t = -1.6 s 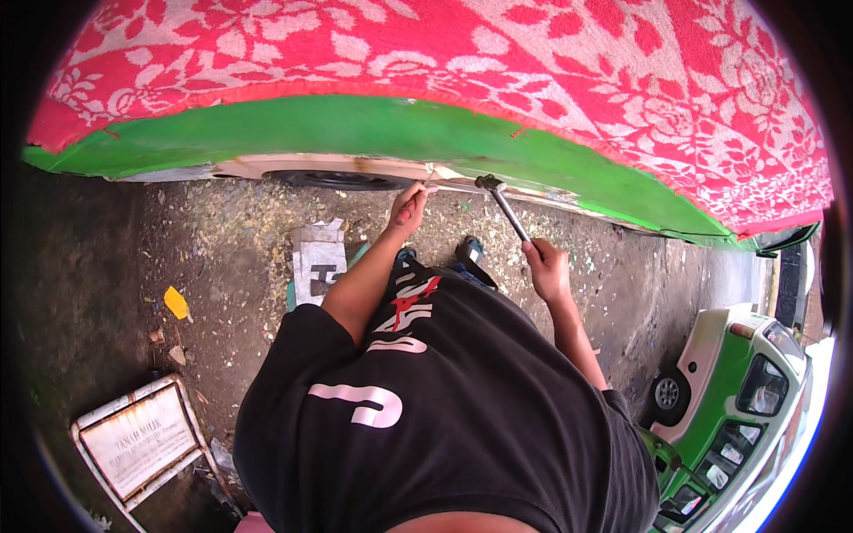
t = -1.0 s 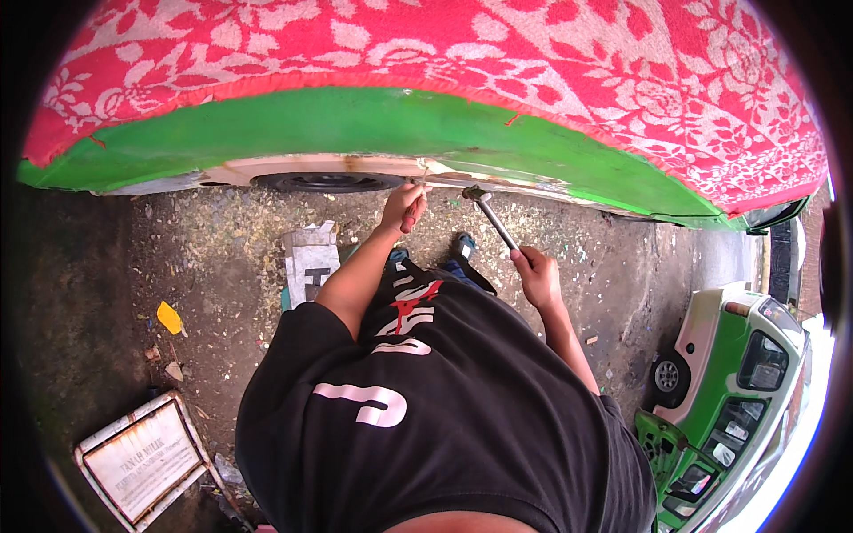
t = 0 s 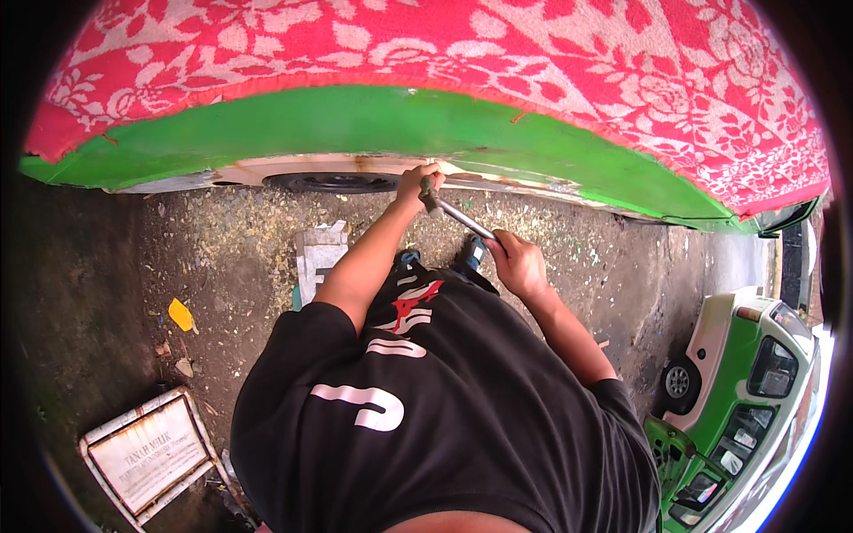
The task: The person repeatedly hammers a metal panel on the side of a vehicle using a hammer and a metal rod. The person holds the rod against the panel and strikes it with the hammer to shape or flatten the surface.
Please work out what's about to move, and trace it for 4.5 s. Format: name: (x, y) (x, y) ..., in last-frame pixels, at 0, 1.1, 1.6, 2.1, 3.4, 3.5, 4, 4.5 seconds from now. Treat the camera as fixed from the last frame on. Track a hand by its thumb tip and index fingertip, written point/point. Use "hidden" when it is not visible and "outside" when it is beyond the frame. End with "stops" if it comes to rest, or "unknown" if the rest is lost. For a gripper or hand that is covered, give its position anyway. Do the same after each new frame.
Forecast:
metal-handled hammer: (456, 215) (522, 196) (500, 209) (465, 229) (501, 212) (494, 211) (458, 204) (512, 200)
red-handled metal rod: (429, 180) (418, 197) (430, 195) (431, 185) (421, 196) (422, 192) (431, 172) (407, 197)
left hand: (441, 177)/(436, 177) (431, 188)/(428, 191) (439, 185)/(436, 185) (439, 175)/(436, 175) (435, 185)/(431, 188) (436, 182)/(431, 185) (441, 167)/(440, 170) (422, 185)/(422, 190)
right hand: (488, 241)/(495, 237) (531, 232)/(531, 243) (513, 241)/(516, 247) (485, 249)/(492, 245) (512, 245)/(514, 254) (508, 244)/(510, 248) (485, 233)/(495, 237) (521, 234)/(523, 245)

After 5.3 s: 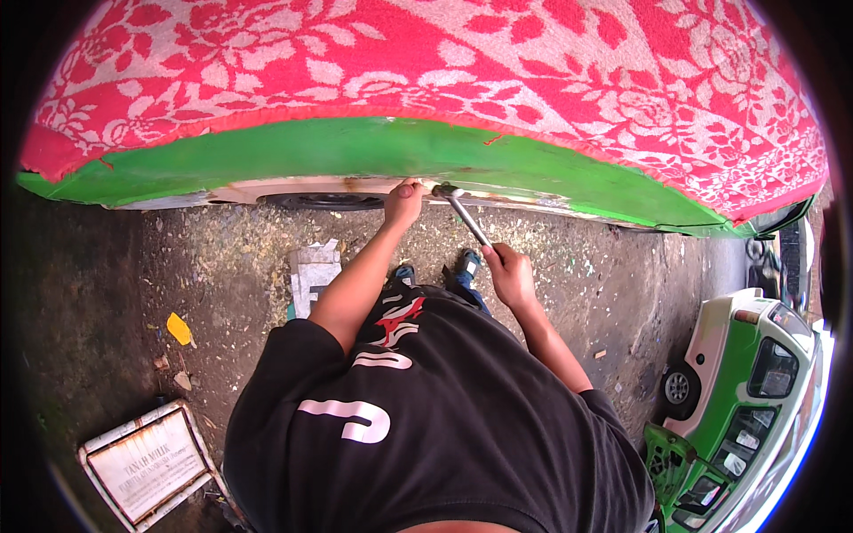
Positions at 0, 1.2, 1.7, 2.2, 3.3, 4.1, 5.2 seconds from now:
metal-handled hammer: (465, 216) (442, 208) (499, 206) (489, 222) (373, 250) (400, 230) (397, 229)
red-handled metal rod: (408, 189) (413, 185) (401, 215) (400, 219) (401, 218) (413, 206) (412, 198)
left hand: (419, 184)/(419, 186) (422, 181)/(415, 185) (415, 203)/(416, 206) (412, 207)/(415, 209) (418, 204)/(418, 207) (424, 194)/(420, 197) (427, 190)/(425, 194)
right hand: (484, 248)/(490, 257) (467, 233)/(482, 238) (509, 241)/(512, 250) (503, 254)/(509, 267) (425, 264)/(402, 248) (456, 252)/(423, 231) (453, 251)/(427, 232)

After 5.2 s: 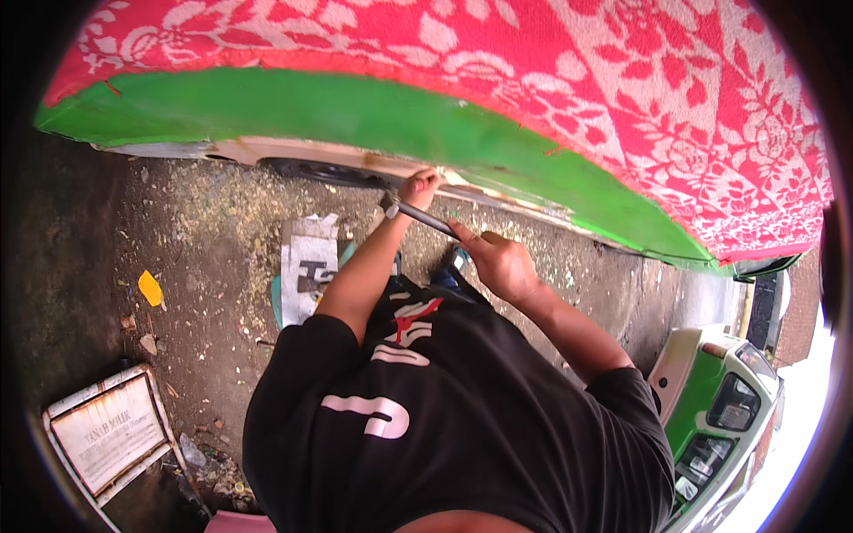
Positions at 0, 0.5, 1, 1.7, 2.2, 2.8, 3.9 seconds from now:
metal-handled hammer: (420, 216) (441, 202) (518, 205) (489, 200) (472, 206) (532, 238) (519, 245)
red-handled metal rod: (422, 184) (427, 178) (411, 200) (441, 178) (433, 184) (417, 192) (421, 199)
right hand: (474, 246)/(452, 223) (480, 237)/(469, 214) (529, 248)/(530, 241) (510, 244)/(511, 218) (498, 242)/(493, 220) (532, 273)/(532, 275) (533, 275)/(532, 272)

